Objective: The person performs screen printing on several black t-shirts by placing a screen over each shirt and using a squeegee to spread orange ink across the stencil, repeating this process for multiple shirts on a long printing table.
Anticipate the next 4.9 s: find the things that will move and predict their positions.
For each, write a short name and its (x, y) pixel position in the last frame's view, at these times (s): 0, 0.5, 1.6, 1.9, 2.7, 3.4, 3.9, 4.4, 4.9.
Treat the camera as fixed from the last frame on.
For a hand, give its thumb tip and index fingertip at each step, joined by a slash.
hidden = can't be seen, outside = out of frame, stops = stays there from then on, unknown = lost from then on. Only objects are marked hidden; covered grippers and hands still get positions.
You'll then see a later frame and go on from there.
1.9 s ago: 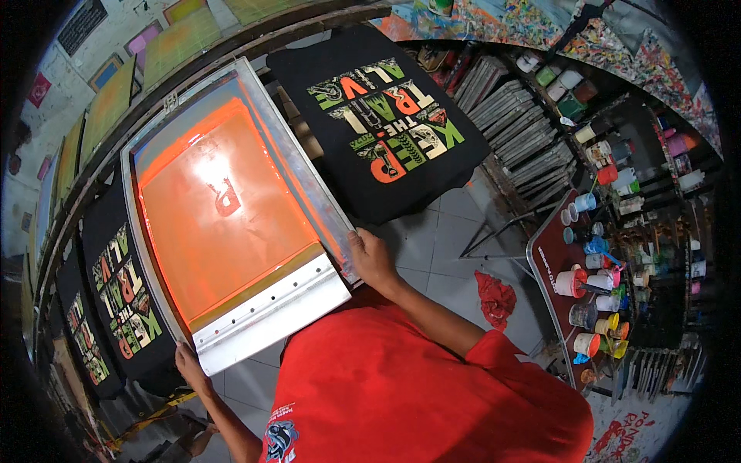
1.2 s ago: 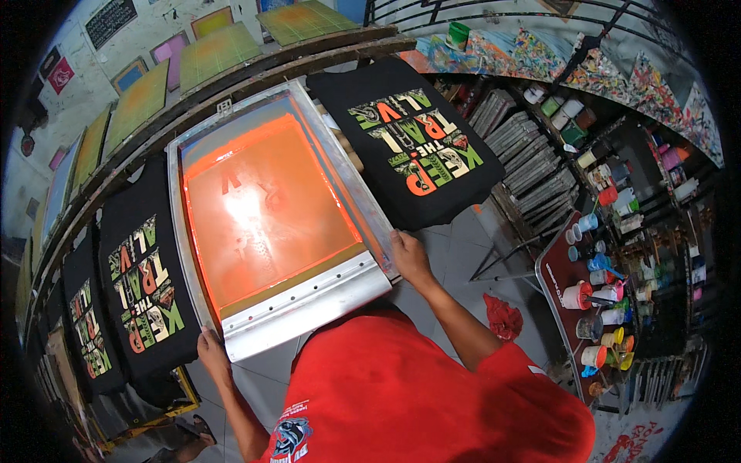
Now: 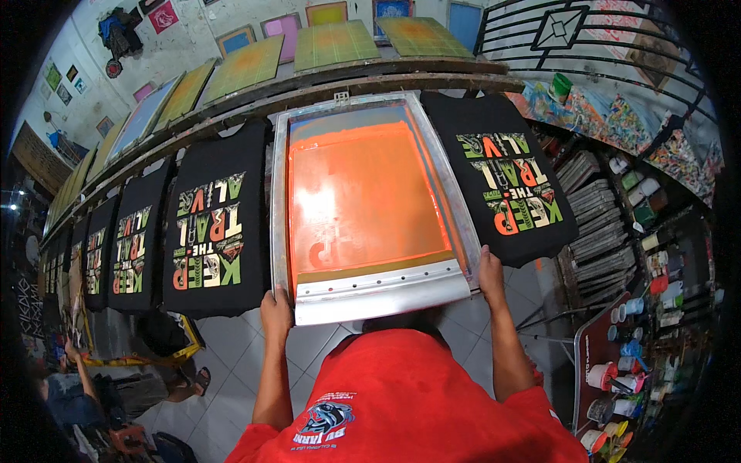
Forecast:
wide metal-handled squeegee: (381, 289) (381, 291) (378, 287) (380, 280) (355, 134) (375, 263) (376, 292) (362, 186) (359, 171)
left hand: (278, 285)/(280, 298) (280, 285)/(285, 292) (286, 295)/(283, 293) (305, 292)/(286, 262) (309, 149)/(305, 142) (307, 282)/(308, 270) (309, 312)/(313, 293) (308, 211)/(308, 192) (297, 194)/(296, 180)
right hand: (484, 246)/(476, 257) (479, 248)/(475, 249) (458, 286)/(447, 264) (458, 277)/(447, 255) (414, 131)/(408, 124) (451, 257)/(443, 244) (454, 291)/(442, 271) (426, 179)/(413, 169) (424, 170)/(423, 162)

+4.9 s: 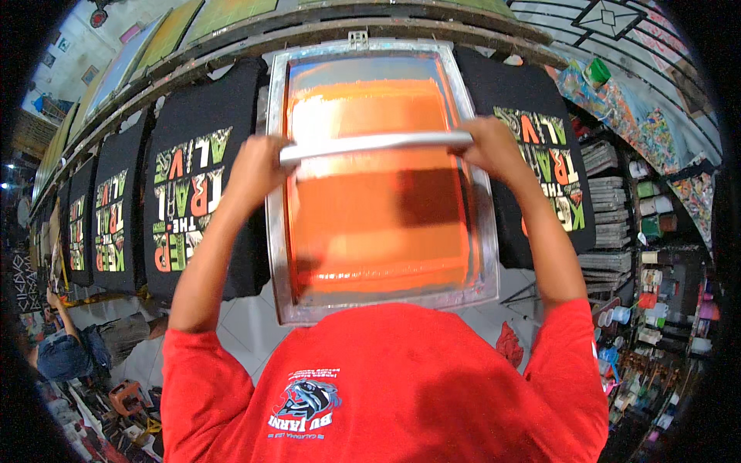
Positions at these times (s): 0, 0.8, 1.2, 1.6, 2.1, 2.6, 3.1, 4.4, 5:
aluminum printing screen with orange ink: (377, 174) (377, 174) (377, 174) (377, 174) (377, 174) (378, 179) (369, 176) (208, 199) (214, 195)
wide metal-handled squeegee: (376, 145) (380, 207) (365, 81) (368, 89) (385, 297) (386, 301) (376, 303) (198, 302) (208, 299)
left hand: (294, 168)/(294, 149) (305, 226)/(310, 206) (304, 101)/(304, 88) (293, 107)/(295, 93) (313, 315)/(318, 295) (303, 304)/(282, 286) (256, 275)/(266, 283) (140, 274)/(150, 278) (147, 276)/(157, 281)
right hand: (456, 153)/(456, 141) (462, 204)/(449, 187) (437, 89)/(433, 79) (439, 98)/(444, 87) (466, 291)/(460, 277) (467, 291)/(485, 269) (501, 257)/(493, 264) (273, 283)/(285, 286) (297, 274)/(307, 281)

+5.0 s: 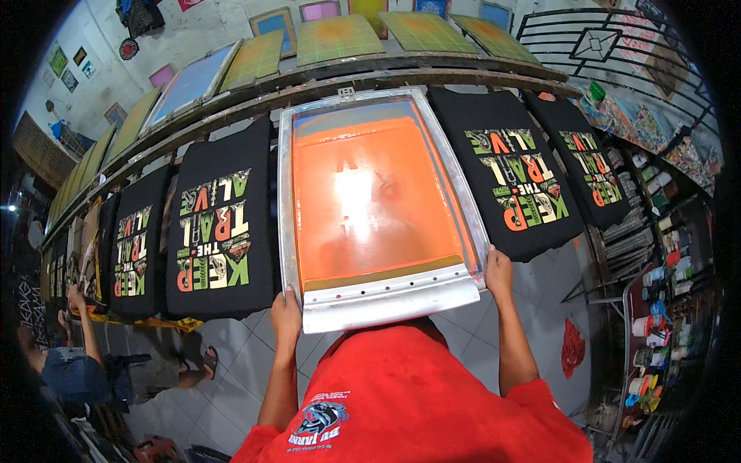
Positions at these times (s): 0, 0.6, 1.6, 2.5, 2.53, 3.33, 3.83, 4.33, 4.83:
wide metal-handled squeegee: (389, 297) (389, 296) (384, 300) (382, 284) (382, 283) (355, 120) (387, 263) (382, 240) (381, 258)
left hand: (287, 287)/(291, 297) (291, 287)/(294, 296) (281, 294)/(286, 292) (297, 296)/(289, 294) (297, 296)/(286, 293) (310, 136)/(308, 129) (322, 288)/(326, 270) (317, 261)/(317, 248) (326, 279)/(326, 262)
right hand: (490, 246)/(487, 258) (489, 246)/(483, 260) (478, 271)/(484, 259) (463, 281)/(453, 263) (464, 280)/(453, 262) (403, 116)/(401, 108) (460, 257)/(451, 243) (446, 231)/(442, 220) (450, 255)/(440, 238)

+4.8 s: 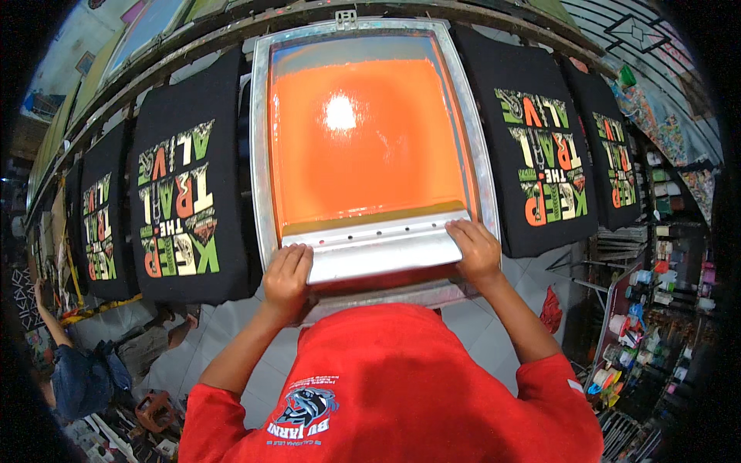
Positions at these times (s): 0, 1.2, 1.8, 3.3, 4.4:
aluminum printing screen with orange ink: (369, 159) (369, 159) (369, 159) (376, 173) (220, 196)
wide metal-handled squeegee: (377, 245) (383, 297) (365, 92) (388, 291) (233, 319)
left hand: (309, 268)/(308, 248) (319, 318)/(317, 298) (297, 110)/(294, 95) (305, 305)/(275, 289) (148, 300)/(157, 299)
right hand: (459, 245)/(451, 226) (466, 286)/(460, 272) (431, 94)/(430, 80) (473, 278)/(496, 254) (338, 289)/(341, 281)

